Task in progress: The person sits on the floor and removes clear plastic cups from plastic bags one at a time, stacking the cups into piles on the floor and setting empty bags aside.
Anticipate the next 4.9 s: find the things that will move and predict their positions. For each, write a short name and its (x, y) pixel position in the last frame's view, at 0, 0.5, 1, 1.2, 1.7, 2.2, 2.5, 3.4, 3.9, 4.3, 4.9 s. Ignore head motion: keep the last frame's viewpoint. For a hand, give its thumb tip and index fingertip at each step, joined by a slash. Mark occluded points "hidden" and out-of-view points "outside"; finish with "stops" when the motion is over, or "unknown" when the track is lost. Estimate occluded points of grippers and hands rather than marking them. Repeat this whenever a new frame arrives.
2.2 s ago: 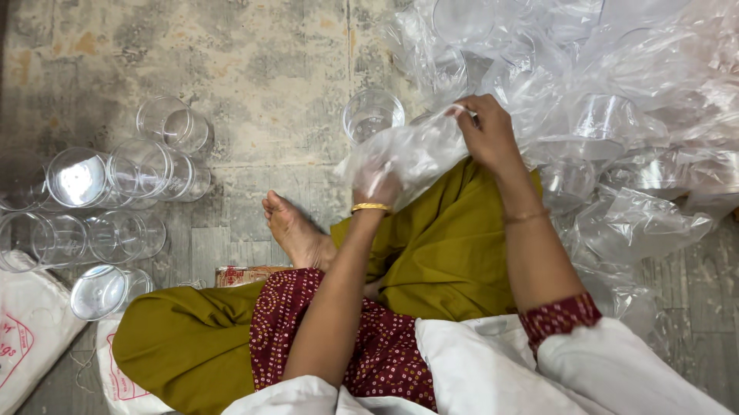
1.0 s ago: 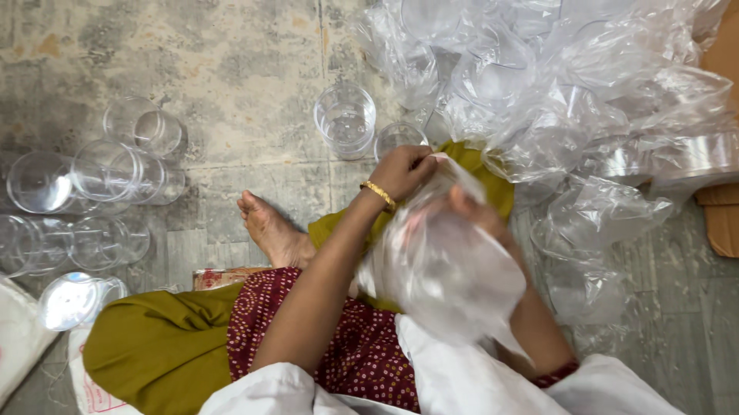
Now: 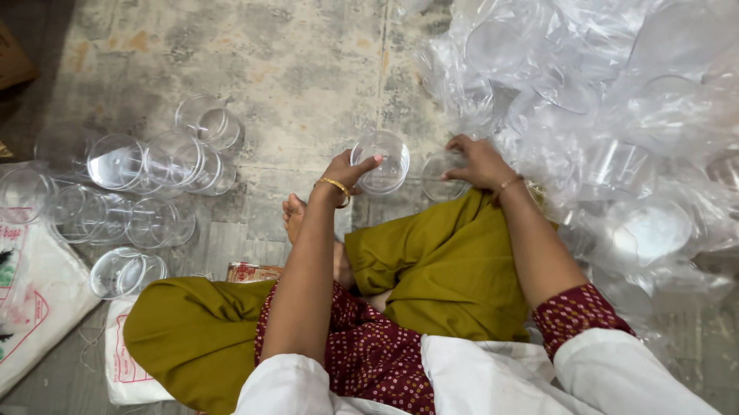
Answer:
wide clear plastic cup: (446, 176) (425, 167) (388, 170) (384, 167) (381, 167) (375, 165) (371, 164) (374, 164) (370, 165) (363, 151) (363, 151)
stack of wide clear cups: (380, 163) (389, 171) (389, 175) (386, 173) (382, 172) (378, 171) (374, 169) (373, 169) (370, 170) (376, 128) (376, 128)
small clear plastic cup: (164, 221) (164, 221) (164, 221) (164, 221) (164, 221) (164, 221) (203, 190) (301, 168) stops
small clear plastic cup: (125, 274) (125, 274) (125, 274) (125, 274) (125, 274) (125, 274) (125, 274) (163, 237) (270, 181) (275, 173) (263, 134)
short stack of clear cups: (188, 164) (188, 164) (188, 164) (188, 164) (188, 164) (188, 164) (188, 164) (188, 164) (188, 164) (188, 164) (198, 101)
left hand: (382, 158)/(369, 156) (373, 153)/(363, 155) (350, 154)/(363, 160) (350, 159)/(360, 162) (257, 179)/(241, 136) (183, 229)/(139, 228) (222, 194)/(199, 192) (209, 218)/(169, 210) (313, 164)/(294, 139) (308, 163)/(298, 142) (204, 71)/(151, 80)
right hand: (440, 176)/(445, 144) (435, 155)/(447, 141) (398, 151)/(396, 142) (397, 149)/(394, 142) (397, 150)/(402, 145) (392, 148)/(392, 143) (387, 145)/(384, 142) (389, 147)/(392, 144) (384, 145)/(387, 140) (362, 127)/(385, 97) (328, 180)/(332, 173)

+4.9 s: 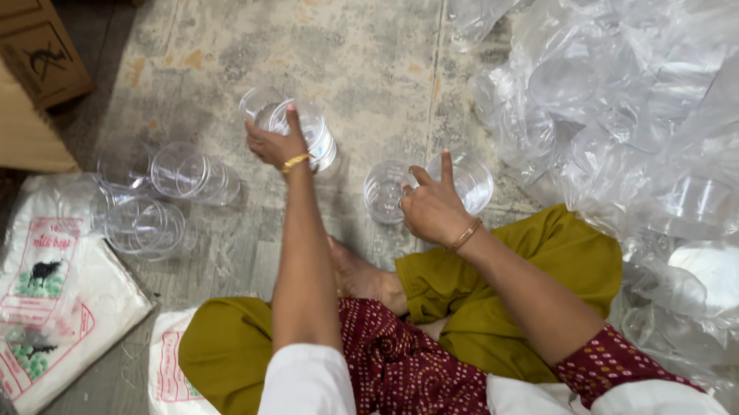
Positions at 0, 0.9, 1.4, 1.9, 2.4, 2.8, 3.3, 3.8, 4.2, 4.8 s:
short stack of clear cups: (300, 134) (359, 251) (423, 221) stops
tall stack of clear cups: (192, 174) (192, 174) (192, 174) (189, 171) (225, 175) (328, 214) (404, 130) (403, 134) (398, 132) (397, 134)
left hand: (292, 99)/(240, 106) (361, 243)/(351, 215) (422, 213)/(389, 197) (160, 142)/(155, 169) (212, 165)/(195, 164) (315, 213)/(317, 192) (402, 120)/(387, 121) (399, 125)/(367, 138) (389, 129)/(354, 143) (352, 135)/(363, 142)
right hand: (413, 214)/(415, 206) (416, 213)/(414, 205) (424, 184)/(421, 159) (422, 193)/(423, 154) (418, 185)/(415, 148) (418, 190)/(421, 158) (446, 178)/(473, 115) (454, 179)/(481, 114) (445, 174)/(475, 113) (441, 181)/(468, 114)

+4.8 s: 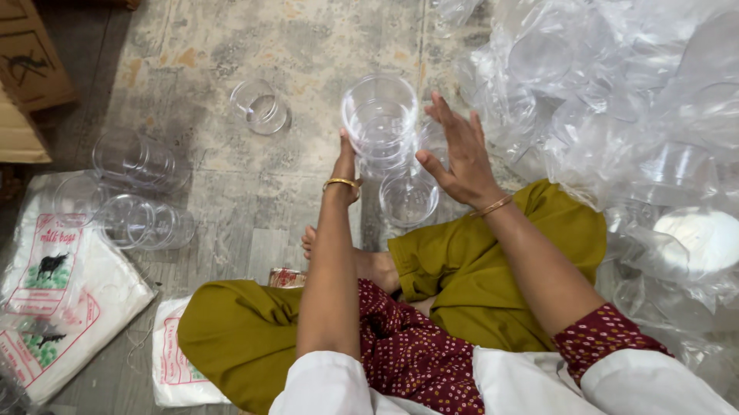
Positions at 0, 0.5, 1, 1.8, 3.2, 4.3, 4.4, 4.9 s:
stack of wide clear cups: (445, 144) (445, 144) (445, 144) (445, 144) (445, 144) (461, 129) (457, 127) (426, 120)
tall stack of clear cups: (380, 121) (359, 89) stops
clear plastic cup: (259, 107) (259, 101) (276, 124) (340, 228) hidden hidden hidden hidden
stack of narrow clear cups: (83, 199) (83, 199) (83, 199) (83, 199) (83, 199) (319, 138) (326, 139) (304, 133)
left hand: (339, 124)/(353, 132) (293, 110)/(256, 76) (290, 138)/(280, 137) (309, 191)/(326, 205) (25, 174)/outside (308, 134)/(297, 128) (318, 136)/(306, 130) (186, 196)/(169, 187)
right hand: (416, 156)/(436, 96) (399, 149)/(406, 95) (421, 151)/(440, 91) (496, 170)/(522, 142) (530, 122)/(504, 126) (492, 113)/(469, 104) (483, 114)/(462, 103) (471, 139)/(443, 131)

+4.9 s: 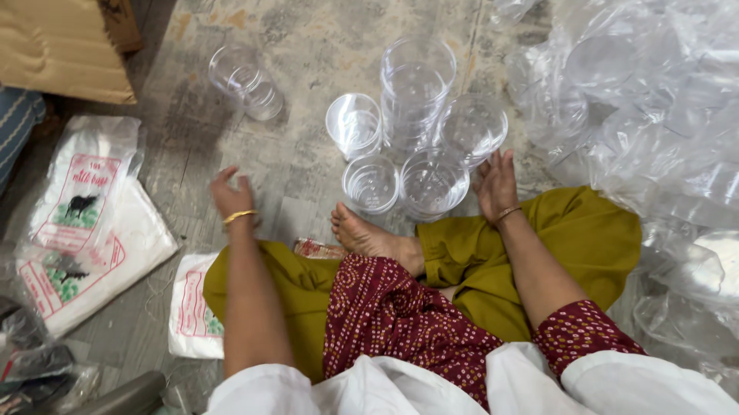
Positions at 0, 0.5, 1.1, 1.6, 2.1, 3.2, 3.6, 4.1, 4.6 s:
packet of milk bags: (194, 309) (217, 240) (279, 191) (232, 196) (248, 212) (258, 202) stops
left hand: (243, 163)/(230, 153) (223, 255)/(215, 244) (319, 198)/(278, 165) (227, 183)/(177, 181) (253, 190)/(242, 212) (251, 177)/(251, 165) (245, 169)/(245, 159) (252, 176)/(249, 177) (251, 177)/(251, 159)
right hand: (512, 146)/(483, 136) (541, 150)/(534, 138) (560, 148)/(556, 134) (564, 153)/(553, 142) (573, 160)/(553, 147) (451, 181)/(456, 167) (433, 200)/(435, 186) (434, 196)/(436, 182) (438, 200)/(438, 188)

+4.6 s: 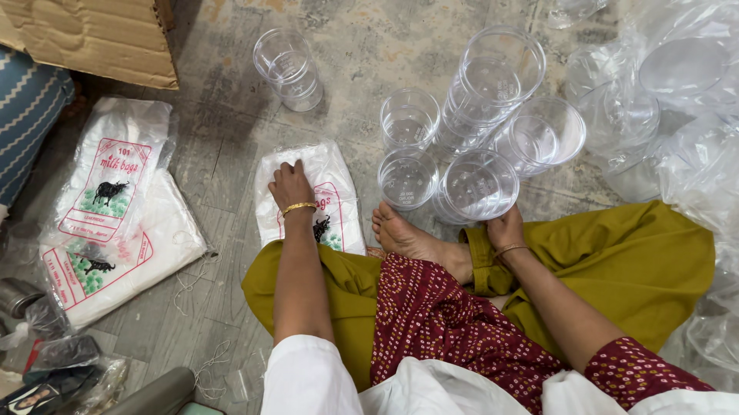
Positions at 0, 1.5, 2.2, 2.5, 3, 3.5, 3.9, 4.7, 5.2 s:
translucent white plastic bag: hidden (266, 153) (329, 186) (284, 212) (356, 221) (420, 209) (430, 223) (420, 212) (425, 213)
left hand: (298, 176)/(298, 158) (253, 160)/(251, 154) (236, 220)/(240, 193) (220, 250)/(232, 212) (247, 271)/(267, 239) (421, 230)/(390, 155) (416, 199)/(410, 157) (408, 173)/(396, 138) (405, 166)/(399, 163)
right hand: (488, 209)/(488, 196) (541, 188)/(571, 152) (496, 175)/(427, 176) (449, 208)/(420, 167) (467, 168)/(460, 165) (444, 181)/(442, 182) (442, 209)/(436, 204) (460, 203)/(454, 206) (474, 209)/(467, 201)

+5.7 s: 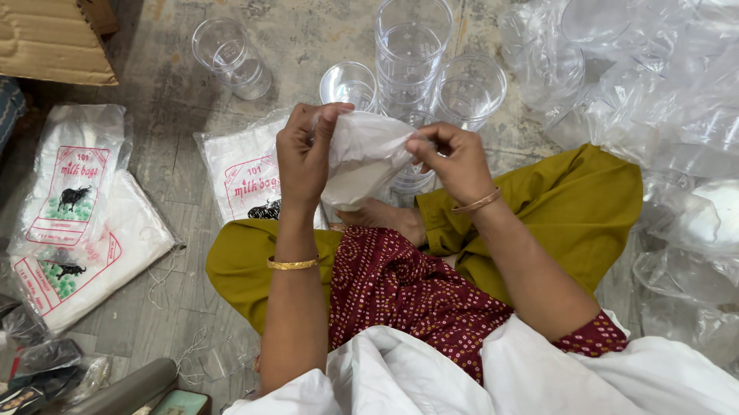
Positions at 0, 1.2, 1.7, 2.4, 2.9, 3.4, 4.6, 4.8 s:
translucent white plastic bag: (363, 158) (388, 190) (399, 189) (393, 189) (386, 189) (374, 167) (403, 176) (416, 194)
left hand: (334, 111)/(346, 110) (386, 152)/(391, 172) (335, 130)/(367, 150) (392, 142)/(380, 148) (356, 122)/(369, 137) (378, 109)/(366, 107) (385, 131)/(393, 132) (415, 103)/(418, 108)
right hand: (413, 145)/(411, 138) (439, 125)/(434, 125) (470, 137)/(464, 151) (443, 127)/(446, 126) (462, 120)/(459, 143) (455, 125)/(463, 117) (452, 133)/(435, 135) (463, 117)/(408, 145)

